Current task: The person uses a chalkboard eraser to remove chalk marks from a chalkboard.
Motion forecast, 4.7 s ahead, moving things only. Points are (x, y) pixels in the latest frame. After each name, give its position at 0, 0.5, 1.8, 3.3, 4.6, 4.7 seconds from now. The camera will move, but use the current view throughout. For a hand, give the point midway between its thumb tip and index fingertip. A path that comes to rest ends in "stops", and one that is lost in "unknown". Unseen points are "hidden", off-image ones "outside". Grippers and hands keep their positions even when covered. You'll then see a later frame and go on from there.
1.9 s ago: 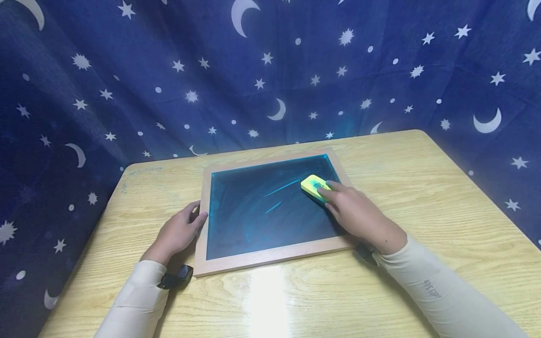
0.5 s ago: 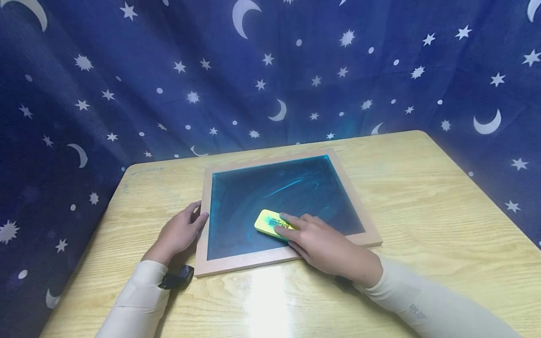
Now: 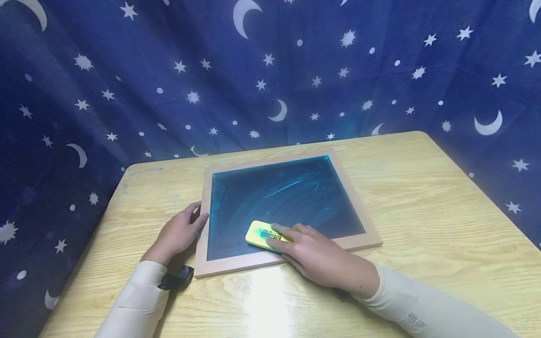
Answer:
yellow chalkboard eraser: (266, 236) (267, 233) (314, 191) (280, 223) stops
right hand: (275, 250) (277, 246) (322, 200) (289, 236) stops

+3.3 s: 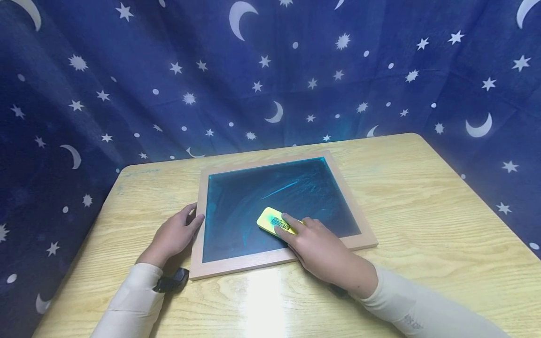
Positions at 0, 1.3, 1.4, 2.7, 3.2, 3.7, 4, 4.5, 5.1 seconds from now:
yellow chalkboard eraser: (276, 223) (275, 224) (275, 224) (303, 190) (316, 177) (316, 176) (314, 177) (296, 191) (274, 222)
right hand: (285, 237) (284, 237) (284, 236) (312, 197) (323, 184) (324, 181) (321, 183) (305, 200) (284, 233)

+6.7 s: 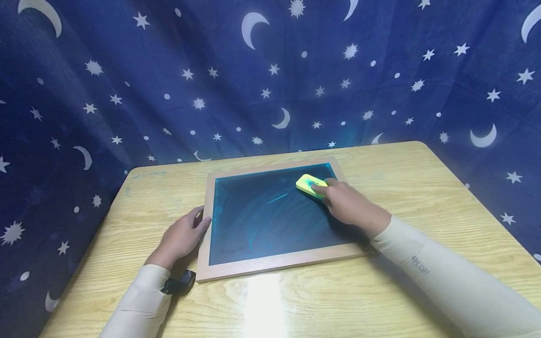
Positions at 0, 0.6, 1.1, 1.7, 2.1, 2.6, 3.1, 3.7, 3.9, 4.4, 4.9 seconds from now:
yellow chalkboard eraser: (313, 186) (313, 186) (298, 192) (280, 210) (270, 225) (265, 231) (265, 226) (282, 201) (294, 193) (311, 188) (307, 190)
right hand: (321, 194) (320, 194) (306, 201) (289, 220) (280, 235) (274, 241) (273, 235) (289, 209) (301, 202) (318, 195) (314, 198)

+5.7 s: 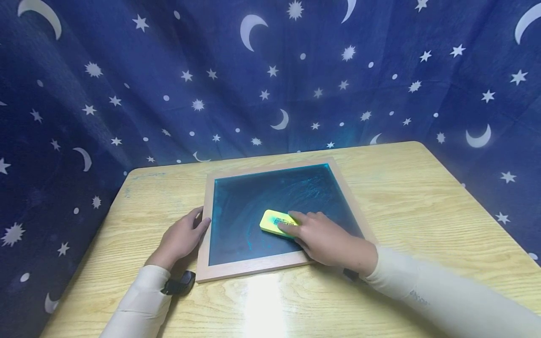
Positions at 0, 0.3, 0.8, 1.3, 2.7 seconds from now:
yellow chalkboard eraser: (279, 224) (277, 231) (287, 225) (306, 216) (363, 186)
right hand: (288, 234) (285, 241) (295, 234) (315, 225) (370, 190)

